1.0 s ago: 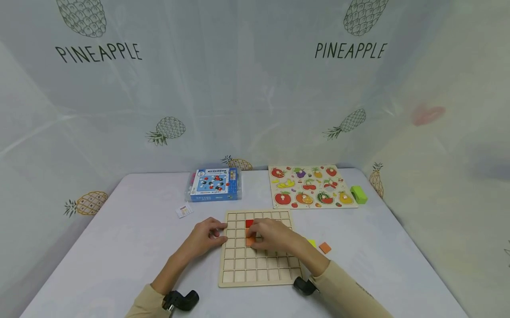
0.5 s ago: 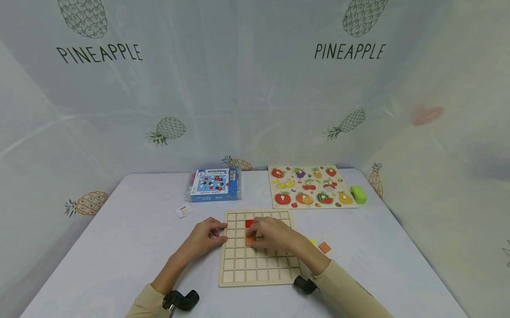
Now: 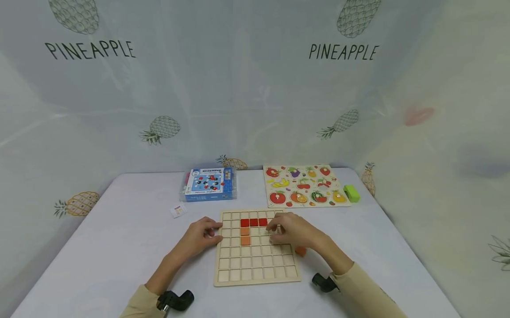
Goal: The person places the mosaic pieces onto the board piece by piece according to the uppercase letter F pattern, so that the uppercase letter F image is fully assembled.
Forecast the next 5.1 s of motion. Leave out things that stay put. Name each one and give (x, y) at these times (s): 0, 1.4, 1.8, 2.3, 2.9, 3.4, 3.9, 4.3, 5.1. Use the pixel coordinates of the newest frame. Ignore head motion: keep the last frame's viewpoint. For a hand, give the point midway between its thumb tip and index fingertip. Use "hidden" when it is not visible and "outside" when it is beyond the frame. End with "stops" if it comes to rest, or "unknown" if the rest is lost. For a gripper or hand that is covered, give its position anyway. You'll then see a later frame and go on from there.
orange square tile: hidden (322, 246) (322, 246) (321, 244) (302, 242) (276, 244) (256, 251) (250, 252) (246, 252)
right hand: (271, 239) (326, 251) (326, 251) (325, 250) (306, 247) (278, 250) (257, 255) (250, 256) (246, 255)

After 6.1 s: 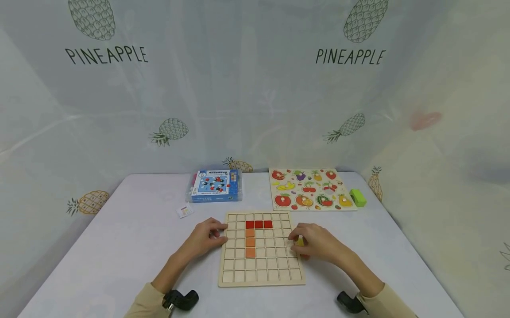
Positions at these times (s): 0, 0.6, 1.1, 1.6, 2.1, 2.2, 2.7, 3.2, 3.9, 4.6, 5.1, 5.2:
orange square tile: (305, 254) (305, 254) (308, 255) (308, 255) (308, 255) (308, 255) (298, 250) (279, 254) (255, 263) (250, 264) stops
right hand: (292, 250) (304, 257) (310, 259) (312, 260) (311, 260) (311, 260) (302, 257) (282, 259) (257, 268) stops

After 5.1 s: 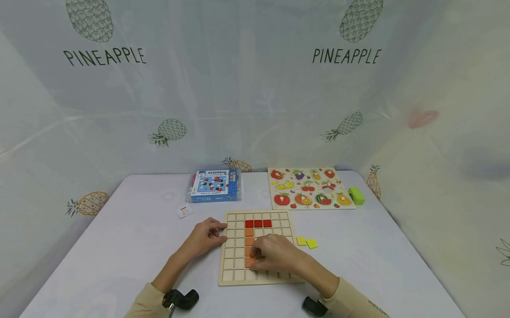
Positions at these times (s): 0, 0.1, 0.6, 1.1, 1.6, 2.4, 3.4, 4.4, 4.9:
yellow square tile: (312, 244) (312, 244) (312, 244) (312, 244) (312, 242) (312, 242) (300, 237) (269, 240) (262, 241)
right hand: (252, 267) (253, 266) (278, 254) (307, 249) (314, 248) (316, 248) (304, 242) (270, 244) (262, 245)

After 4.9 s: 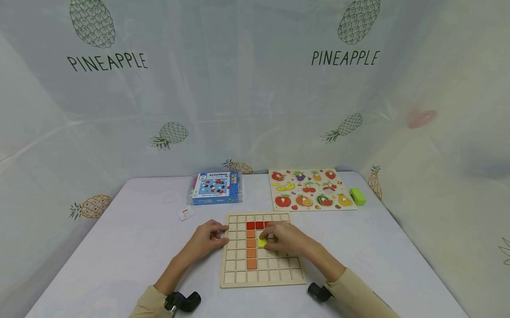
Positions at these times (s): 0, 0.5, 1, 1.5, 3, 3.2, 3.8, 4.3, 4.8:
yellow square tile: hidden hidden hidden hidden (302, 240) (300, 239) (283, 241) (274, 242) (271, 242)
right hand: (263, 247) (261, 247) (265, 245) (291, 243) (305, 245) (303, 244) (284, 246) (275, 246) (273, 247)

